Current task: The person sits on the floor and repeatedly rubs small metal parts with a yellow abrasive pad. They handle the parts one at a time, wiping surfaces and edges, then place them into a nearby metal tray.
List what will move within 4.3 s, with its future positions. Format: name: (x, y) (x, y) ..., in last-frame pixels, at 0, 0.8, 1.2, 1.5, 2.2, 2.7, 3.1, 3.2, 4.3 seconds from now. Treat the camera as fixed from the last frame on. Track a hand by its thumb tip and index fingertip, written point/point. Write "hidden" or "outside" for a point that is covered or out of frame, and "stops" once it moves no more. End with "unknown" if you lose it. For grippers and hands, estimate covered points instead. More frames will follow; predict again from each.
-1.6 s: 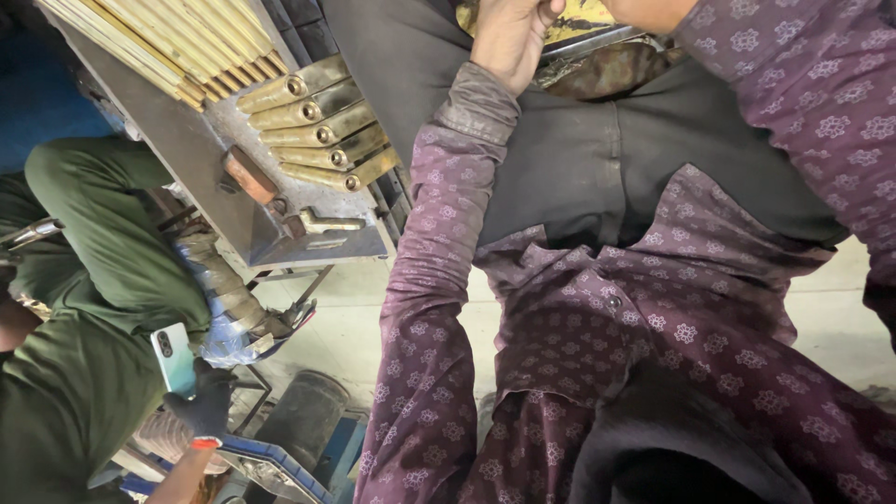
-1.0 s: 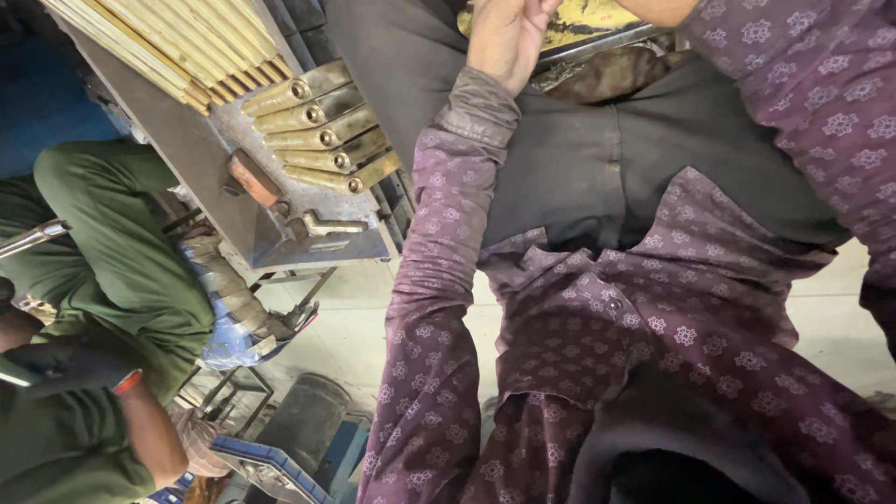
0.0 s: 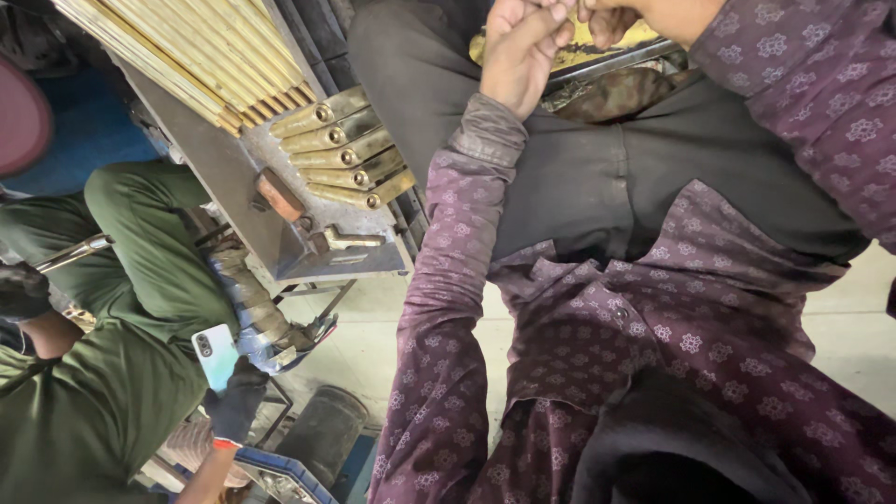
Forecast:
left hand: (558, 8)/(553, 0) (534, 22)/(526, 14) (529, 18)/(522, 16) (529, 12)/(522, 13) (581, 24)/outside outside outside outside (624, 6)/outside
right hand: (593, 14)/(587, 26) (593, 30)/(593, 35) (594, 33)/(595, 36) (594, 33)/(597, 34) (607, 24)/(609, 6) (616, 8)/(612, 1) outside outside outside

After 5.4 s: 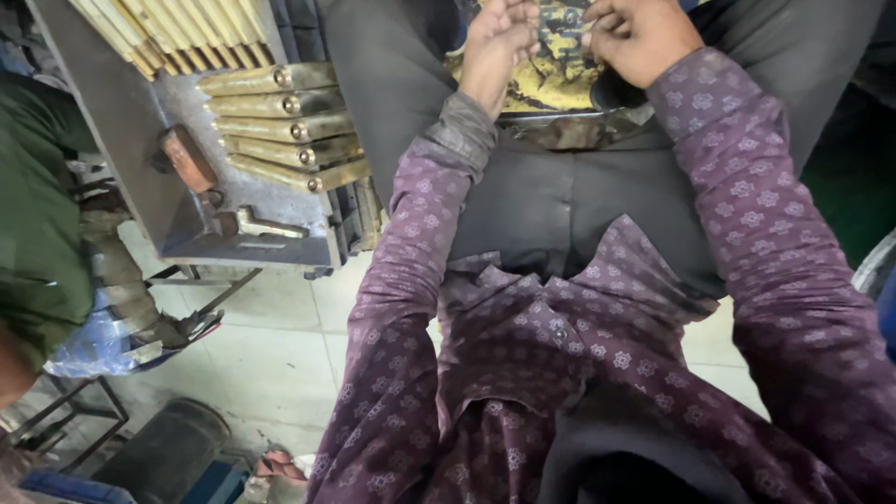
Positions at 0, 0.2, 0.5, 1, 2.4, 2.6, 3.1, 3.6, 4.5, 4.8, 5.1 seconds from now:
left hand: (534, 32)/(534, 6) (531, 24)/(531, 12) (523, 32)/(522, 7) (515, 41)/outside (508, 13)/outside (552, 29)/(559, 8) (565, 31)/(572, 5) (578, 60)/(581, 22) (561, 47)/(543, 34) (556, 55)/(540, 37) (546, 51)/(542, 37)
right hand: (586, 37)/(588, 20) (582, 34)/(586, 25) (545, 47)/(545, 43) (531, 53)/(535, 46) (540, 33)/(544, 42) outside/(620, 40) outside/(636, 38) outside/(607, 32) outside/(580, 27) (589, 2)/(570, 20) (571, 10)/(557, 27)

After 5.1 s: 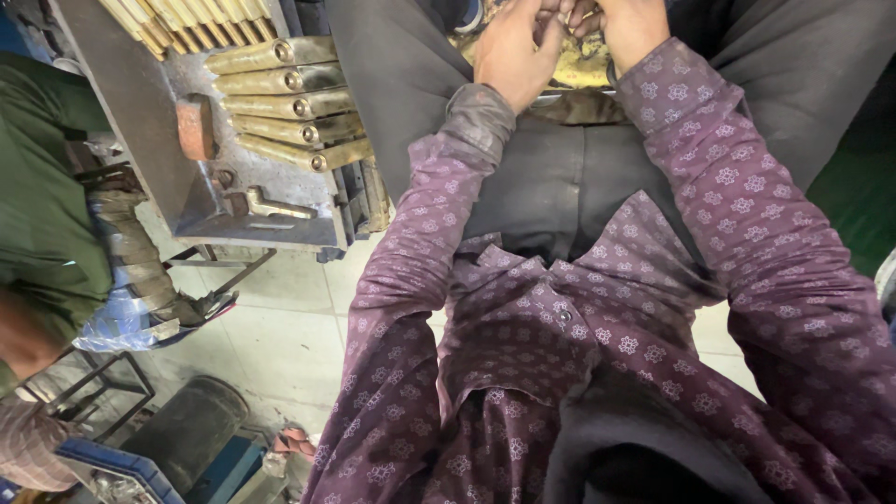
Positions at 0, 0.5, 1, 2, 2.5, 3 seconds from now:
left hand: (558, 22)/(553, 6) (560, 21)/(554, 8) (568, 5)/(559, 22) (585, 17)/(573, 19) (591, 28)/(579, 21) (591, 26)/(578, 24)
right hand: outside outside/(577, 7) outside/(633, 8) outside/(645, 7) unknown

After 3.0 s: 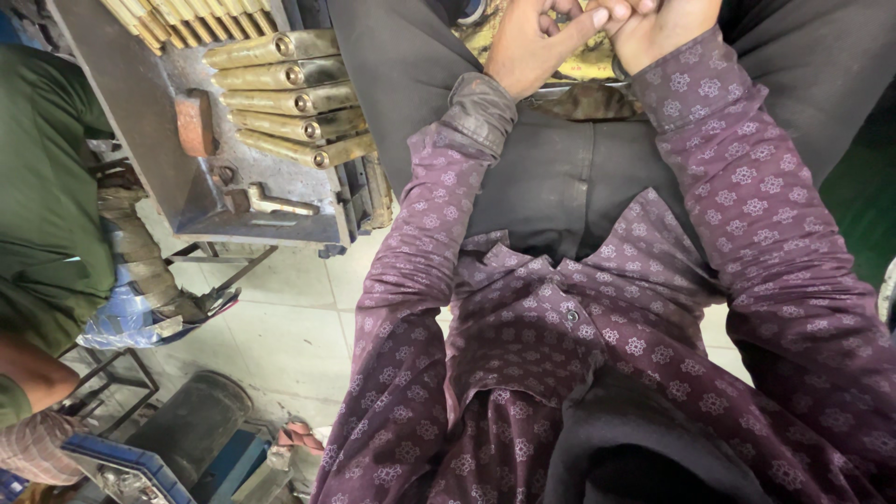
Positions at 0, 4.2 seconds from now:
left hand: (599, 18)/(585, 16) outside
right hand: outside (549, 36)/(550, 2)

